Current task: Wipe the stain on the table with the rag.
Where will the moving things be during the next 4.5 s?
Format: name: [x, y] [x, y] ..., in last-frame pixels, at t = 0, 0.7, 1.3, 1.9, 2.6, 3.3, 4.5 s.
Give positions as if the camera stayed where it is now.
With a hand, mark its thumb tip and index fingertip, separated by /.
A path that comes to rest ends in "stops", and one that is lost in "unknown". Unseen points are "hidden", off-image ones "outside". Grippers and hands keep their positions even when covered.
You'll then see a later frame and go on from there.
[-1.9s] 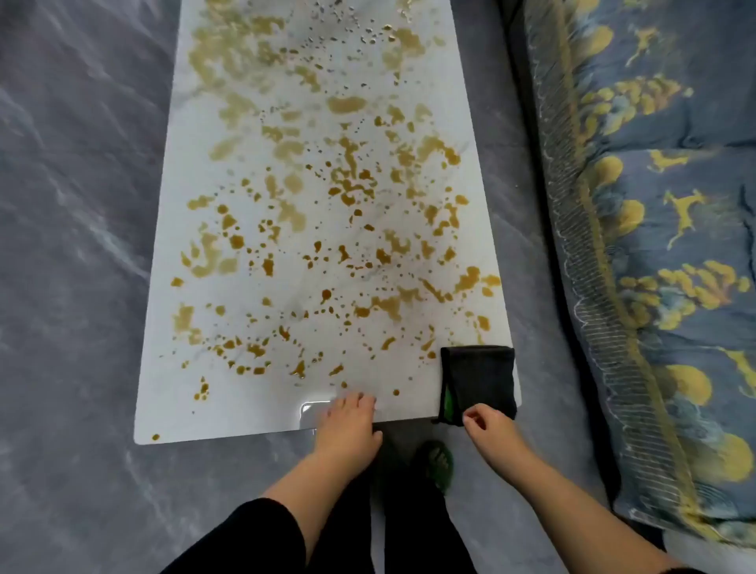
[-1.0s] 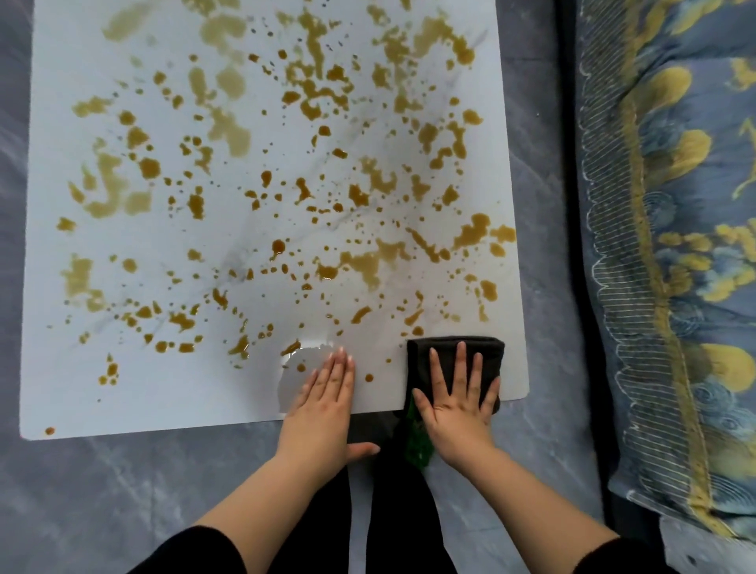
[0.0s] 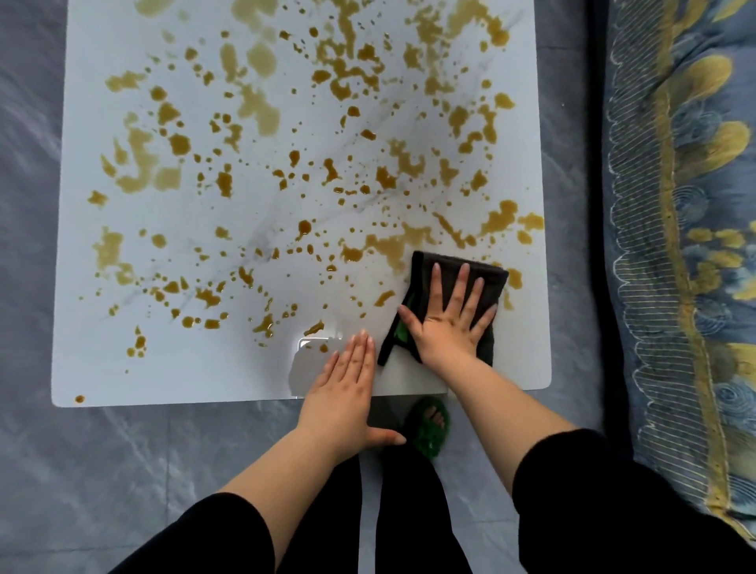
black folded rag: [452, 308] [496, 323] [488, 278] [458, 257] [429, 280] [441, 302] [503, 251]
left hand: [407, 432]/[366, 335] [438, 416]/[362, 338] [435, 428]/[369, 339] [428, 428]/[369, 336] [416, 420]/[370, 333] stops
right hand: [396, 306]/[437, 266] [447, 327]/[469, 282] [441, 283]/[462, 239] [411, 265]/[429, 220] [386, 295]/[399, 247] [399, 320]/[409, 272] [456, 252]/[478, 213]

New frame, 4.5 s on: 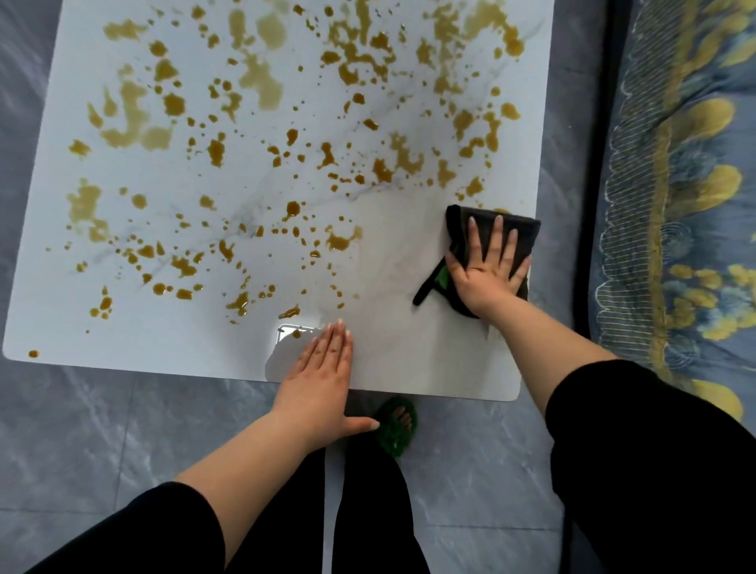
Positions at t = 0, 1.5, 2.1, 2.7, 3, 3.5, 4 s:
black folded rag: [489, 260] [404, 294] [387, 321] [387, 344] [357, 246] [352, 301] [344, 314]
left hand: [384, 415]/[346, 323] [365, 398]/[342, 322] [269, 349]/[144, 309] [286, 368]/[151, 335] [277, 354]/[153, 314] [270, 354]/[149, 308] [269, 356]/[151, 309]
right hand: [443, 255]/[470, 219] [361, 306]/[370, 261] [338, 330]/[360, 282] [340, 353]/[361, 305] [309, 259]/[325, 209] [307, 317]/[318, 268] [301, 326]/[313, 276]

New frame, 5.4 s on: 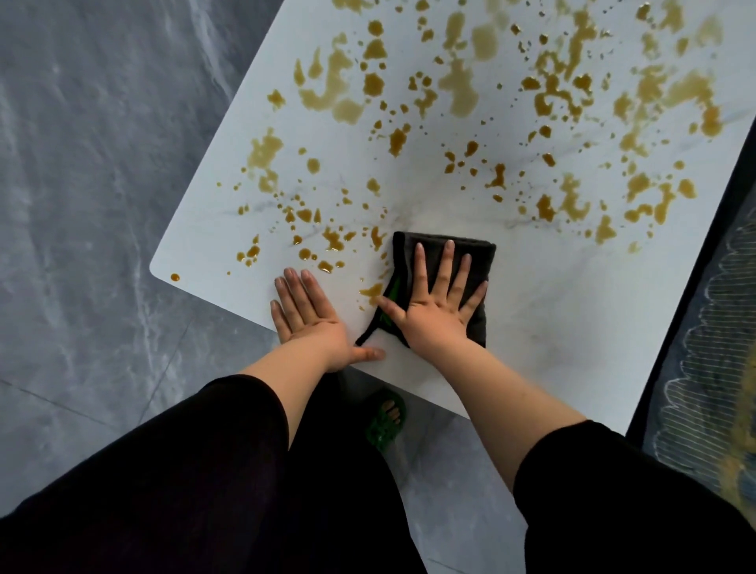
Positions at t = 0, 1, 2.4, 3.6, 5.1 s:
black folded rag: [438, 291] [409, 221] [440, 309] [442, 315] [331, 233]
right hand: [375, 293]/[423, 243] [342, 228]/[393, 178] [396, 312]/[420, 267] [394, 318]/[410, 270] [305, 265]/[279, 234]

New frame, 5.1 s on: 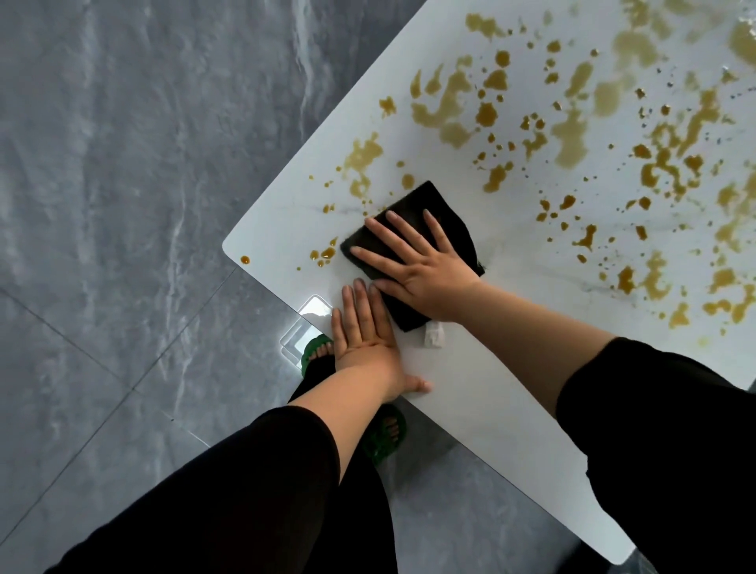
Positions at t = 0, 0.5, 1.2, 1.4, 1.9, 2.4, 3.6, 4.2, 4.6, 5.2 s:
black folded rag: [412, 253] [409, 222] [390, 203] [406, 224] [375, 209] [357, 225] [405, 226] [457, 230] [460, 254] [431, 201]
right hand: [378, 279]/[359, 242] [371, 236]/[357, 199] [347, 218]/[332, 179] [368, 247]/[347, 209] [343, 236]/[313, 203] [341, 259]/[306, 247] [384, 257]/[351, 233] [406, 230]/[408, 184] [407, 254]/[411, 208] [378, 198]/[384, 153]

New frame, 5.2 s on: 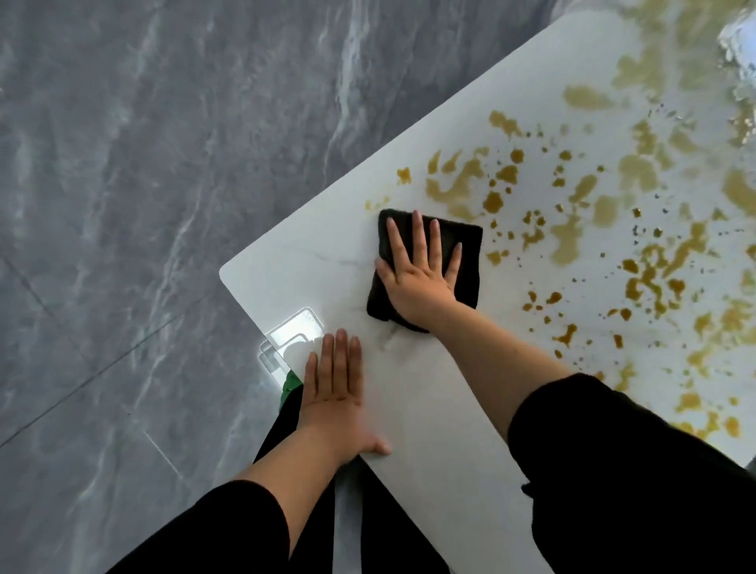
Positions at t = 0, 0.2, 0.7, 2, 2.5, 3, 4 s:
black folded rag: [426, 270] [417, 235] [417, 197] [468, 402] [470, 372] [508, 252] [488, 239]
left hand: [393, 443]/[342, 337] [392, 443]/[342, 337] [388, 442]/[340, 338] [431, 277]/[416, 166] [437, 275]/[418, 162] [437, 274]/[417, 155] [416, 284]/[411, 159]
right hand: [377, 257]/[392, 216] [369, 222]/[382, 185] [372, 179]/[385, 144] [416, 388]/[432, 348] [424, 346]/[450, 315] [469, 220]/[504, 194] [452, 208]/[486, 180]

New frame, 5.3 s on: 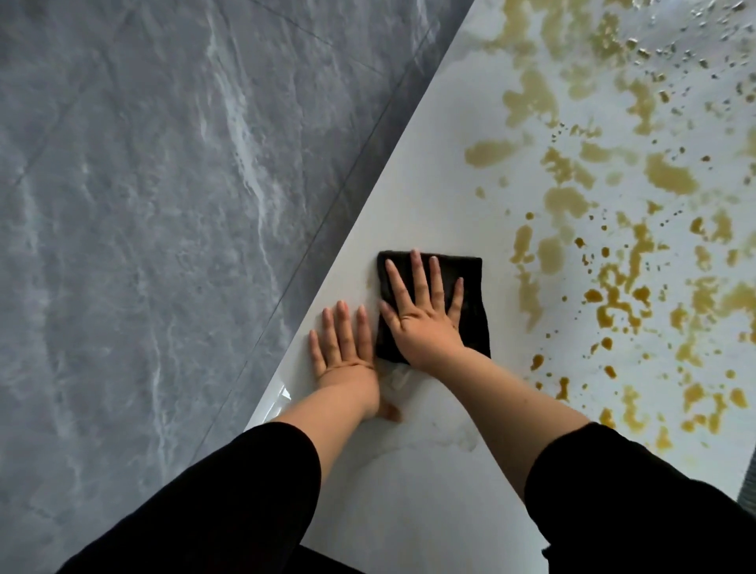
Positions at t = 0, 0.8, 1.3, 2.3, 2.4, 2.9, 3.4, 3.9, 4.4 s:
black folded rag: [432, 308] [435, 285] [468, 411] [491, 476] [503, 495] [574, 386] [557, 455] [559, 487] [597, 391]
left hand: [407, 418]/[350, 305] [405, 421]/[350, 306] [408, 420]/[351, 308] [522, 380]/[493, 307] [513, 382]/[493, 308] [513, 382]/[491, 307] [512, 381]/[494, 308] [514, 382]/[494, 308] [519, 388]/[497, 307]
right hand: [382, 302]/[392, 259] [388, 281]/[386, 241] [419, 391]/[440, 354] [440, 454]/[471, 415] [451, 468]/[483, 431] [535, 352]/[565, 325] [508, 425]/[542, 394] [506, 456]/[542, 426] [552, 359]/[584, 331]

